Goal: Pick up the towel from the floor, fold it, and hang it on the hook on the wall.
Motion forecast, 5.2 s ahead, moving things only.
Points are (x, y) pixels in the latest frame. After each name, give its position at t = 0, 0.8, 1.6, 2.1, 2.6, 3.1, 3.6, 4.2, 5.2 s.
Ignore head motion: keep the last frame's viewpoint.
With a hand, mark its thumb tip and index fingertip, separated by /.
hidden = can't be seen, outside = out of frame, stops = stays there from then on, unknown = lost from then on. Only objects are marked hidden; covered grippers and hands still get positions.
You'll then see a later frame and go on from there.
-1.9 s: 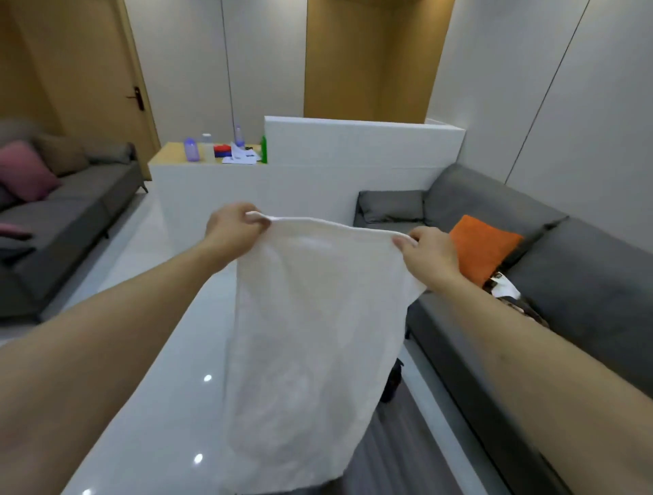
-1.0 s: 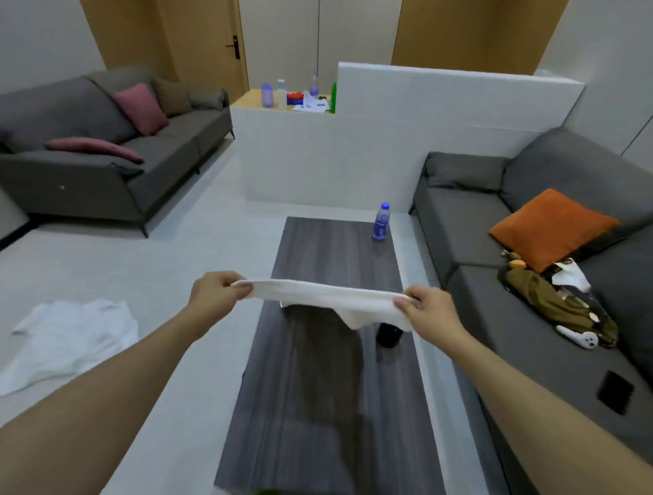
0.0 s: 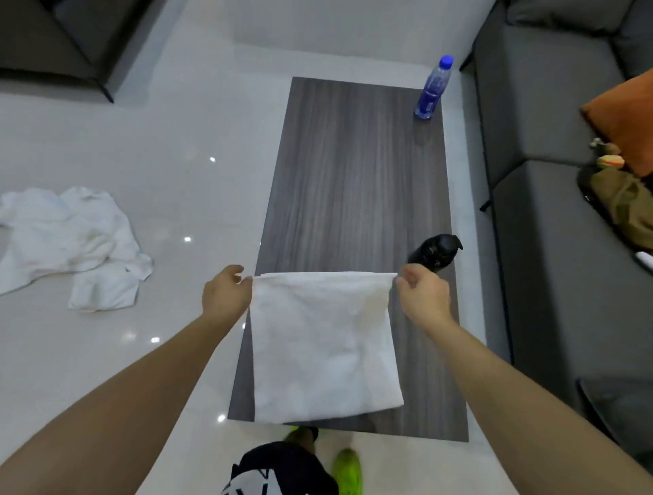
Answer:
white towel: (324, 345) (325, 343) (316, 423) outside hidden hidden hidden hidden hidden
left hand: (248, 275)/(242, 269) (276, 410)/(271, 415) (138, 401)/(89, 371) unknown
right hand: (402, 279)/(403, 272) (384, 396)/(393, 393) (452, 334)/(458, 295) unknown

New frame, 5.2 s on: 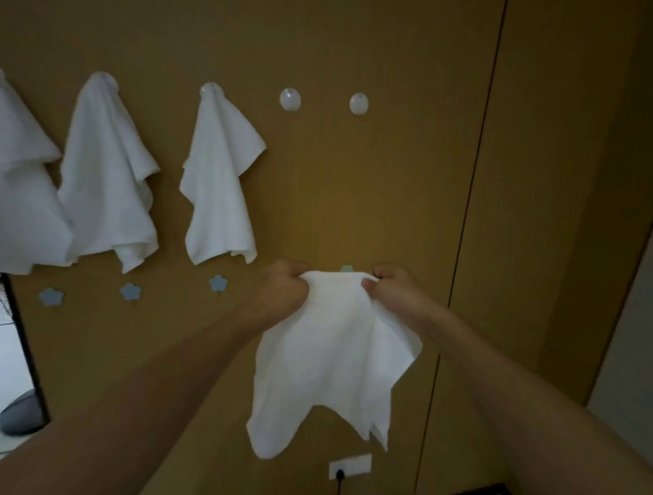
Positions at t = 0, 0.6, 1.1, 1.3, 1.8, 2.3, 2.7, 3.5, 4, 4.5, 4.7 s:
white towel: (329, 352) (301, 208) (294, 166) (297, 167) (310, 187) (318, 170) (296, 203) hidden hidden hidden hidden
left hand: (296, 284)/(313, 290) (281, 148)/(295, 147) (273, 95)/(280, 83) (279, 102)/(283, 102) (289, 146)/(285, 146) (282, 224)/(276, 215) (156, 395)/(136, 375) unknown
right hand: (366, 280)/(364, 293) (331, 158)/(317, 160) (313, 96)/(296, 86) (302, 104)/(293, 110) (299, 154)/(300, 136) (286, 243)/(280, 230) (183, 384)/(176, 362) unknown

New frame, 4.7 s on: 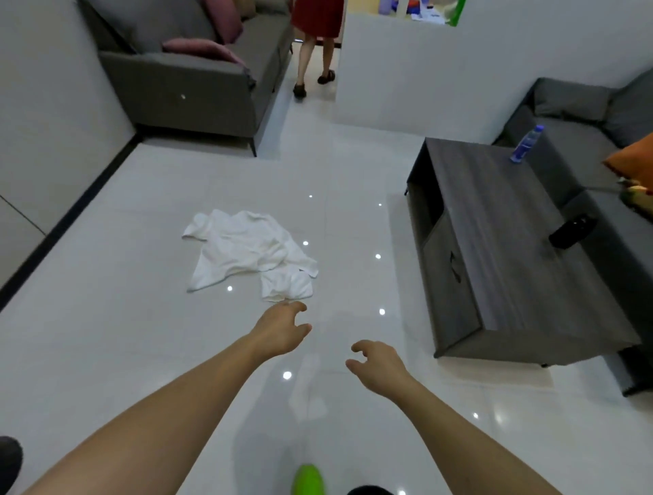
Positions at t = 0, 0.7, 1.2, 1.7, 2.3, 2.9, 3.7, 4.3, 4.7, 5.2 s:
white towel: (286, 285) (286, 285) (286, 285) (269, 261) (260, 158) (281, 117) (560, 232) outside (578, 159) (648, 81)
left hand: (310, 325)/(303, 307) (242, 237)/(238, 238) (242, 265)/(240, 266) (248, 245)/(247, 246) (260, 104)/(261, 107) outside (620, 133)/(633, 136) outside (621, 49)/(611, 52) outside
right hand: (347, 360)/(353, 348) (277, 249)/(282, 251) (279, 267)/(284, 267) (270, 249)/(269, 252) (271, 111)/(270, 117) (295, 94)/(303, 94) outside outside outside outside

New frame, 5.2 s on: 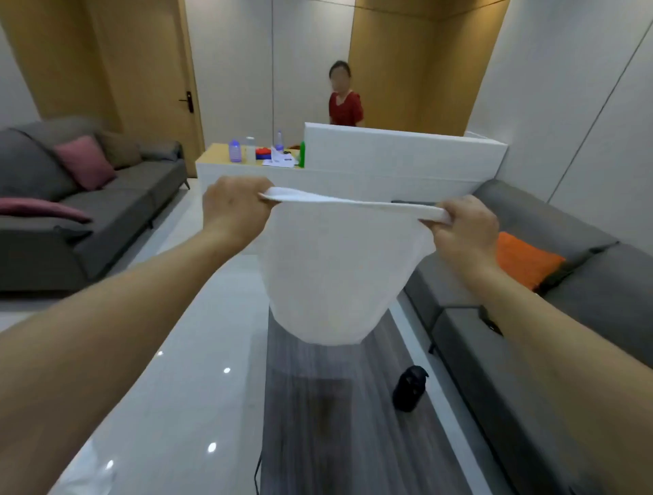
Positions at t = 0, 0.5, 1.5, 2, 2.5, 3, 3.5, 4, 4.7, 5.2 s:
white towel: (337, 265) (375, 444) (350, 441) (342, 463) (351, 466) (380, 448) (242, 460) hidden hidden hidden
left hand: (276, 191)/(270, 195) outside (293, 390)/(287, 382) outside outside (306, 407)/(296, 377) outside unknown
right hand: (427, 216)/(433, 217) outside (400, 385)/(396, 382) outside outside (445, 369)/(438, 350) (368, 321)/(366, 319) unknown

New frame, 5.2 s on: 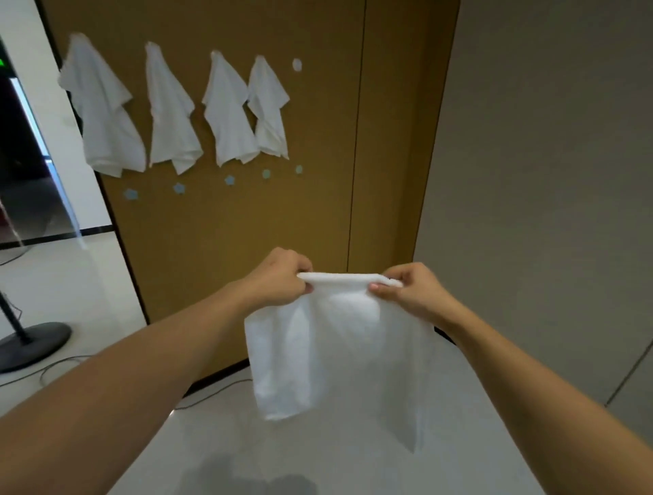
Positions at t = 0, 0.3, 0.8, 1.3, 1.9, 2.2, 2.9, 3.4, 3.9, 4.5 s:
white towel: (337, 347) (314, 288) (312, 206) (332, 177) (319, 134) (311, 114) (303, 105) (312, 117) (308, 106) hidden
left hand: (307, 285)/(311, 287) (290, 231)/(305, 234) (313, 175)/(315, 178) (314, 146)/(316, 150) (301, 100)/(309, 101) (294, 81)/(299, 73) (293, 69)/(294, 64) (298, 115)/(295, 110) (296, 166)/(288, 163) (269, 313)/(249, 320)
right hand: (367, 283)/(374, 293) (343, 235)/(349, 242) (328, 178)/(330, 187) (328, 147)/(332, 152) (320, 107)/(317, 105) (311, 77)/(307, 70) (305, 70)/(301, 64) (307, 110)/(301, 111) (296, 167)/(290, 167) (275, 310)/(253, 314)

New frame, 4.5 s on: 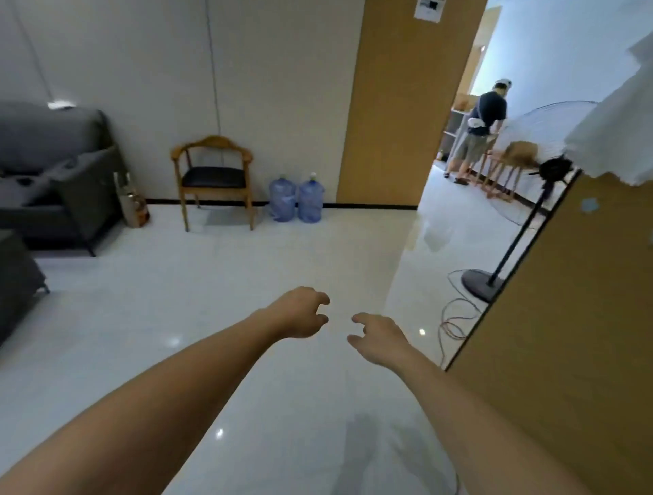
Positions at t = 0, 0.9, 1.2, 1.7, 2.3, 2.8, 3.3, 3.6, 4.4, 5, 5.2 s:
left hand: (327, 315)/(326, 297) outside outside unknown
right hand: (348, 335)/(353, 317) outside outside outside unknown

